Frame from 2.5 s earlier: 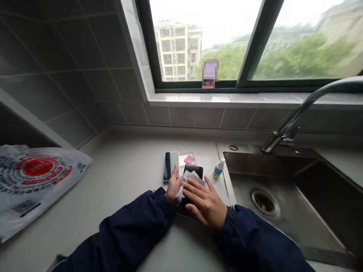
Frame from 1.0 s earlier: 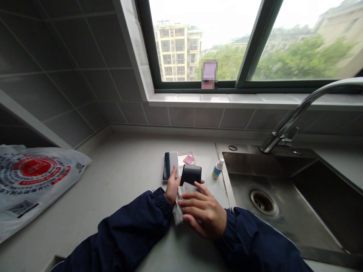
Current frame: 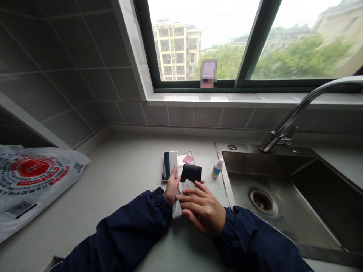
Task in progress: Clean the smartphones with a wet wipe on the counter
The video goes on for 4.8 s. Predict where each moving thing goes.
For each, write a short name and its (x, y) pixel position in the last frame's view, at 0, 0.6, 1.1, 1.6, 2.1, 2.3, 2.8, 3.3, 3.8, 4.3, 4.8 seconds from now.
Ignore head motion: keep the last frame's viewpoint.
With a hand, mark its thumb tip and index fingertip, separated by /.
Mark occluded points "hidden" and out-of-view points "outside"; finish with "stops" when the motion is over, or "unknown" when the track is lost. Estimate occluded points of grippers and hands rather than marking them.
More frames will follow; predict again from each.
black smartphone: (189, 187) (189, 187) (189, 187) (189, 187) (189, 187) (189, 187) (189, 190) (190, 192) stops
white wet wipe: (183, 196) (183, 196) (183, 196) (183, 195) (183, 195) (183, 195) (186, 190) (190, 175) (193, 171) stops
left hand: (178, 166)/(201, 175) (178, 166)/(201, 177) (179, 166)/(201, 176) (178, 166)/(201, 176) (179, 166)/(201, 176) (179, 166)/(201, 176) (179, 166)/(200, 174) (180, 167)/(200, 171) stops
right hand: (185, 210)/(179, 207) (184, 211)/(179, 206) (185, 210)/(180, 206) (185, 210)/(180, 206) (185, 210)/(179, 205) (185, 210)/(180, 206) (186, 205)/(180, 200) (188, 199)/(185, 179) (189, 196)/(189, 174) stops

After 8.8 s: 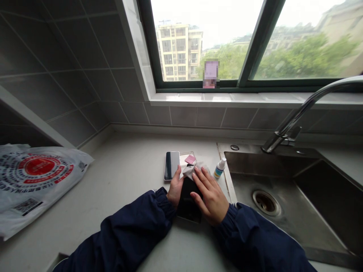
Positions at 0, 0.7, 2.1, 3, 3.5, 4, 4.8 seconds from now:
white wet wipe: (195, 172) (195, 173) (191, 182) (197, 171) stops
left hand: (182, 166)/(202, 166) (182, 166)/(202, 168) (181, 166)/(201, 174) (186, 170)/(202, 170) (189, 176)/(198, 172) (191, 175)/(199, 174) (184, 167)/(206, 169)
right hand: (193, 192)/(192, 174) (193, 193)/(192, 174) (190, 203)/(183, 190) (193, 192)/(193, 172) (194, 191)/(194, 171) (195, 191)/(196, 170) (193, 193)/(192, 173)

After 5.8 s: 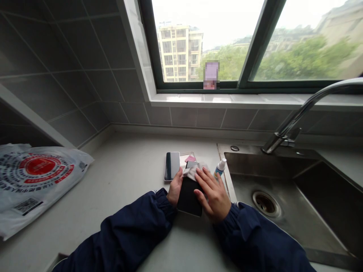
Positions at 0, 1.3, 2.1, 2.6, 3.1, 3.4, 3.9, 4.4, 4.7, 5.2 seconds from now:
white wet wipe: (196, 172) (185, 199) (188, 201) (190, 185) (192, 181) (193, 178) (194, 181) (196, 190) (194, 193) (196, 187)
right hand: (197, 190)/(194, 174) (186, 231)/(179, 208) (188, 229)/(182, 211) (193, 204)/(185, 190) (194, 200)/(187, 184) (194, 197)/(188, 180) (199, 194)/(191, 185) (197, 201)/(190, 200) (194, 210)/(189, 211) (194, 203)/(191, 203)

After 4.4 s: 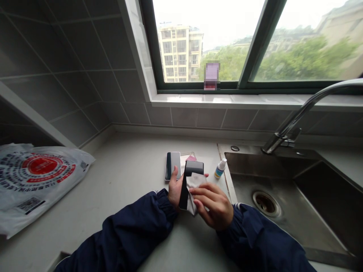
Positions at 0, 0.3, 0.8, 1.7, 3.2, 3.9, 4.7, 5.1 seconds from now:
black smartphone: (192, 185) (192, 185) (190, 184) (188, 180) (193, 188) (196, 195) stops
white wet wipe: (196, 190) (195, 193) (196, 187) (191, 185) (197, 173) (201, 175) stops
left hand: (178, 166)/(204, 171) (177, 165)/(203, 169) (176, 165)/(201, 167) (173, 163)/(196, 163) (180, 166)/(203, 168) (184, 167)/(202, 166) stops
right hand: (198, 201)/(191, 200) (195, 210)/(190, 210) (195, 203)/(191, 203) (194, 212)/(188, 203) (193, 197)/(189, 179) (195, 193)/(192, 175) (195, 193)/(192, 175) (195, 195)/(190, 179)

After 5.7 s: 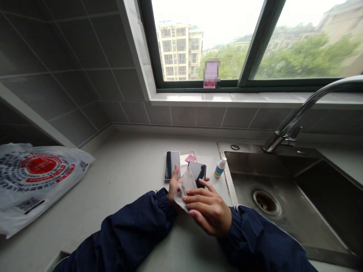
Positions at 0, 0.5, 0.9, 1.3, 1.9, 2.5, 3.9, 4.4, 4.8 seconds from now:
black smartphone: (193, 185) (193, 186) (193, 186) (193, 187) (193, 189) (194, 189) (197, 196) stops
white wet wipe: (187, 189) (187, 188) (188, 187) (190, 181) (192, 177) (193, 177) (200, 175) (198, 176) (197, 177)
left hand: (178, 165)/(204, 172) (179, 165)/(206, 175) (180, 165)/(208, 180) (181, 166)/(204, 173) (182, 166)/(203, 168) (183, 165)/(203, 167) (185, 167)/(205, 168) stops
right hand: (191, 212)/(185, 209) (192, 208)/(184, 204) (191, 207)/(185, 205) (192, 201)/(185, 198) (193, 199)/(185, 188) (193, 198)/(185, 187) (195, 192)/(191, 175) (194, 194)/(189, 177) (194, 194)/(189, 178)

